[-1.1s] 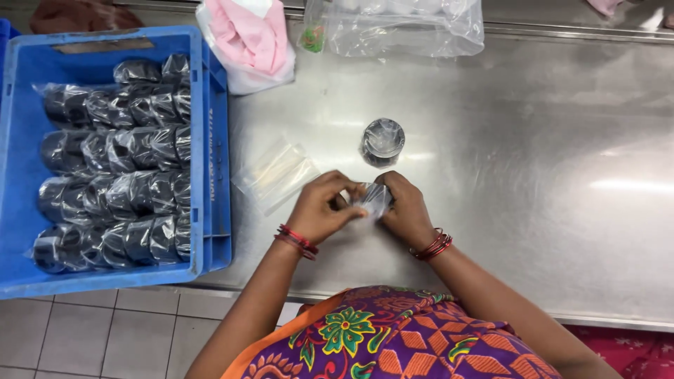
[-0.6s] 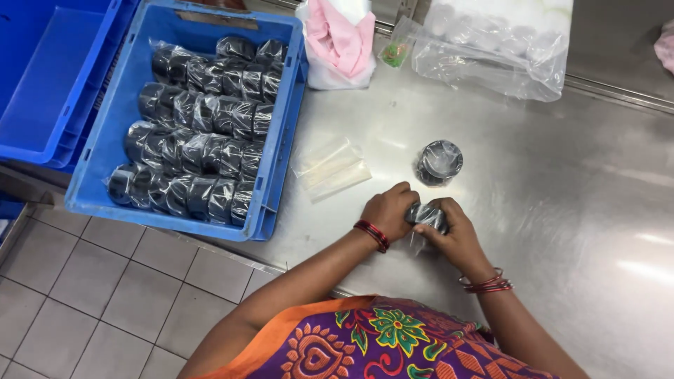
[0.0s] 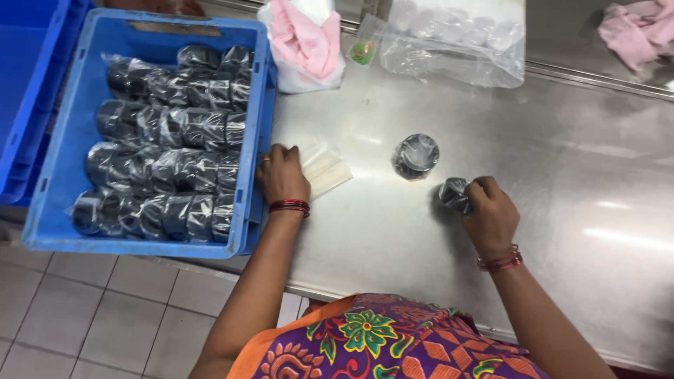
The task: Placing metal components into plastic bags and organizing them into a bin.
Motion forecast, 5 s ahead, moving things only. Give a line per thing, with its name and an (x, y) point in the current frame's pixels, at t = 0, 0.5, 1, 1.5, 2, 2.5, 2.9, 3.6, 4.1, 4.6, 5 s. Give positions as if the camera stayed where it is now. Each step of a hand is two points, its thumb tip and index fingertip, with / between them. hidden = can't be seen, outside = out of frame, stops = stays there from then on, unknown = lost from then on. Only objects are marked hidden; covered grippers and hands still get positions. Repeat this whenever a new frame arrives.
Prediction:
bagged dark metal ring: (456, 196) (473, 181) stops
pink cloth: (304, 42) (304, 42) (304, 42) (304, 42) outside (360, 83) stops
stack of plastic bags: (305, 72) (305, 72) (305, 72) (305, 72) (305, 72) (305, 72) (302, 35) (340, 39) (392, 88) (373, 151) (341, 161)
clear plastic bag: (319, 172) (399, 217) (369, 198) (369, 198) (369, 198) (369, 198) (369, 198) (369, 198) (369, 198) (369, 198) hidden
left hand: (296, 167)/(296, 148) (377, 191)/(378, 188) (343, 165)/(343, 162) (331, 160)/(327, 157) (325, 161)/(323, 163) (326, 159)/(323, 160) (324, 157)/(321, 157) (318, 157)/(317, 153) (304, 175)/(308, 155) (313, 207)/(309, 181) (337, 209)/(308, 181)
right hand: (469, 201)/(467, 193) (414, 231)/(436, 166) (396, 214)/(395, 196) (365, 92)/(362, 81) (340, 26)/(343, 7) (333, 100)/(331, 71) (290, 96)/(286, 61) (350, 35)/(357, 20) (423, 77)/(418, 59) (379, 148)/(379, 118) (322, 175)/(325, 138)

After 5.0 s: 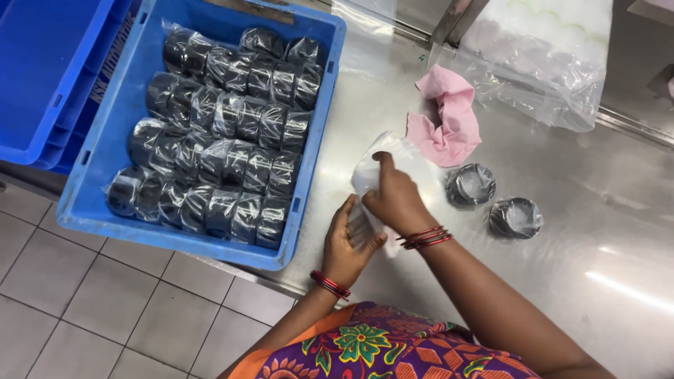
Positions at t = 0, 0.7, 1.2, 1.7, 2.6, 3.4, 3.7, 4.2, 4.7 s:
pink cloth: (448, 118) (448, 118) (448, 118) (448, 118) (578, 169) (445, 262) (447, 254) (420, 231) (435, 253)
stack of plastic bags: (392, 184) (389, 204) (388, 206) (392, 202) (436, 255) (433, 300) (429, 293) (469, 299) (476, 297)
clear plastic bag: (368, 32) (368, 32) (402, 71) hidden hidden hidden hidden hidden hidden
left hand: (381, 235)/(353, 198) (366, 219)/(346, 197) (364, 220)/(343, 196) (352, 216)/(346, 200) (397, 238)/(403, 215) (410, 266)/(413, 237) (408, 257)/(397, 230) (397, 261)/(392, 220) (406, 280)/(415, 252)
right hand: (369, 196)/(378, 157) (394, 89)/(387, 73) (431, 90)/(433, 86) (392, 251)/(389, 243) (579, 180)/(593, 170) (458, 273)/(463, 248) (460, 265)/(466, 245) (422, 273)/(420, 246) (526, 239)/(540, 202)

